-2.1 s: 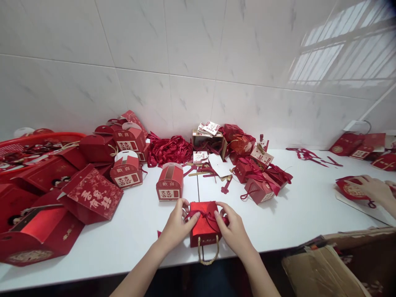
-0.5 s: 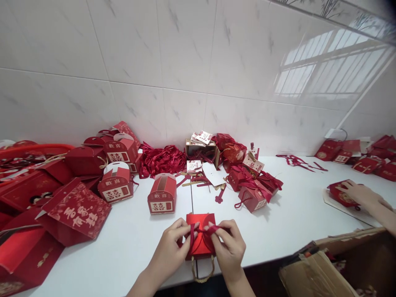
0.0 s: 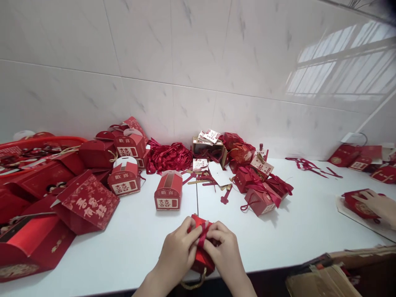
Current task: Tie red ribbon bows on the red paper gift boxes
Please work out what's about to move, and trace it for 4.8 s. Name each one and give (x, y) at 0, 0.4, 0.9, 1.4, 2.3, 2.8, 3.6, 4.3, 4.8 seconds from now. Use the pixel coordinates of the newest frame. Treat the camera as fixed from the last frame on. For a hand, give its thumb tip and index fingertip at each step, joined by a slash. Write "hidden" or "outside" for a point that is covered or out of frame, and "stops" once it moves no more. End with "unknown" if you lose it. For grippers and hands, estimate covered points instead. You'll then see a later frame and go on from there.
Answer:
red gift box with gold rope handle: (202, 249) (199, 252) (197, 254) (197, 250) (199, 248) (199, 248) (212, 225) (259, 170) (259, 170)
red satin ribbon: (204, 233) (203, 237) (202, 238) (200, 239) (200, 238) (200, 234) (213, 212) (262, 159) (262, 159)
left hand: (191, 239)/(203, 237) (196, 238)/(206, 241) (196, 241)/(207, 245) (183, 239)/(190, 241) (189, 234)/(180, 244) (185, 228)/(177, 237) (170, 238)/(169, 221) (171, 251)/(175, 238) (185, 263)/(175, 232)
right hand: (204, 239)/(201, 248) (204, 240)/(204, 246) (209, 249)/(207, 247) (215, 246)/(215, 245) (224, 238)/(223, 232) (224, 239)/(224, 232) (217, 243)/(226, 206) (209, 241)/(212, 223) (208, 251)/(216, 228)

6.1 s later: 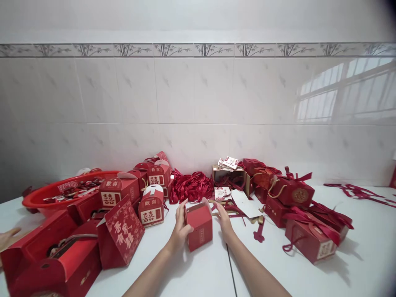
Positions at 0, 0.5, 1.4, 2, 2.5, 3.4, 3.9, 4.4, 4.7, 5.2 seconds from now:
small red double-happiness gift box: (199, 224) (200, 232) (198, 232) (199, 236) (207, 238) (210, 241) (204, 231) (201, 226) (197, 227) (197, 232)
left hand: (188, 224)/(187, 200) (193, 223)/(201, 211) (195, 223)/(190, 206) (197, 224)/(200, 217) (203, 228)/(201, 214) (206, 232)/(205, 216) (196, 220)/(198, 217) (197, 222)/(195, 209) (187, 223)/(195, 212) (188, 225)/(196, 213)
right hand: (219, 206)/(213, 200) (210, 218)/(206, 214) (208, 220)/(210, 221) (207, 221)/(205, 218) (206, 222)/(205, 219) (213, 227)/(213, 228) (205, 219)/(203, 217) unknown

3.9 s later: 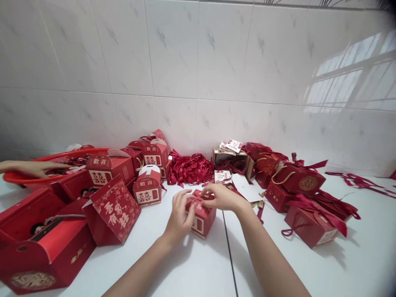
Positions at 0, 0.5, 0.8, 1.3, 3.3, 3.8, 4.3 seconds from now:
small red double-happiness gift box: (202, 214) (199, 209) (194, 210) (195, 214) (198, 213) stops
red satin ribbon: hidden hidden hidden hidden outside outside (283, 246)
left hand: (194, 204)/(196, 200) (195, 205)/(193, 192) (184, 207)/(193, 195) (185, 208)/(194, 196) unknown

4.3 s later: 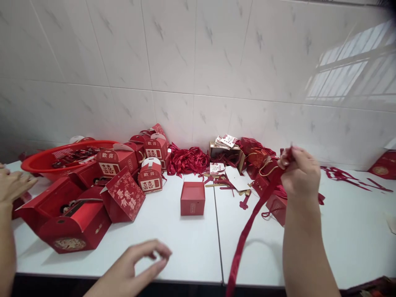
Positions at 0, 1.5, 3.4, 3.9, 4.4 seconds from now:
small red double-happiness gift box: (192, 199) (195, 200) (199, 204) (203, 206) (206, 219)
red satin ribbon: (251, 221) (223, 203) (209, 218) (215, 217) (211, 184)
left hand: (169, 244)/(171, 240) (197, 190)/(202, 190) (194, 190)/(194, 184) unknown
right hand: (286, 150)/(284, 153) (203, 185)/(208, 190) (196, 183)/(198, 187) (198, 189)/(200, 193) (225, 182)/(224, 182)

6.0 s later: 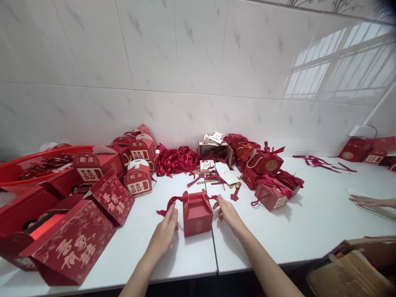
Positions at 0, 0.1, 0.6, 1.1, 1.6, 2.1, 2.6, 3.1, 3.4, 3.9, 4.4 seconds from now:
red satin ribbon: (195, 197) (194, 196) (196, 192) (195, 177) (194, 175) (192, 157) (191, 165) (188, 168) (193, 180) (194, 199) (196, 202)
left hand: (177, 209)/(180, 206) (170, 200)/(175, 199) (164, 176)/(165, 174) (182, 156)/(180, 153) (185, 150)/(187, 150) (190, 152)/(187, 143) (189, 163)/(188, 149) (184, 157)/(188, 154) (164, 179)/(164, 176) (179, 195)/(175, 197) (177, 198)/(173, 202)
right hand: (218, 193)/(214, 208) (222, 188)/(214, 195) (229, 173)/(226, 172) (217, 153)/(215, 154) (208, 150)/(205, 150) (200, 152)/(198, 150) (197, 161)/(191, 164) (200, 170)/(189, 167) (226, 175)/(223, 182) (218, 188)/(214, 184) (215, 200)/(222, 202)

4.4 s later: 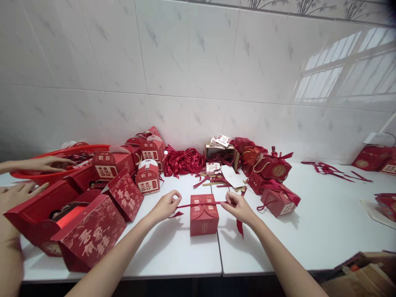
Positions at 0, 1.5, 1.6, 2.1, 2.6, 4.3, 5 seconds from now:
red satin ribbon: (204, 204) (208, 210) (208, 210) (205, 213) (206, 214) hidden (305, 178)
large red floral gift box: (92, 233) (92, 233) (92, 233) (92, 233) (92, 233) hidden (194, 224)
left hand: (185, 198)/(181, 202) (207, 211)/(209, 214) (200, 210)/(204, 212) (198, 206)/(201, 215) (194, 213)/(191, 216) unknown
right hand: (222, 203)/(228, 205) (214, 218)/(214, 219) (217, 218)/(218, 218) (220, 212)/(224, 213) (223, 215)/(226, 209) (250, 243)/(250, 228) (212, 230)/(207, 226)

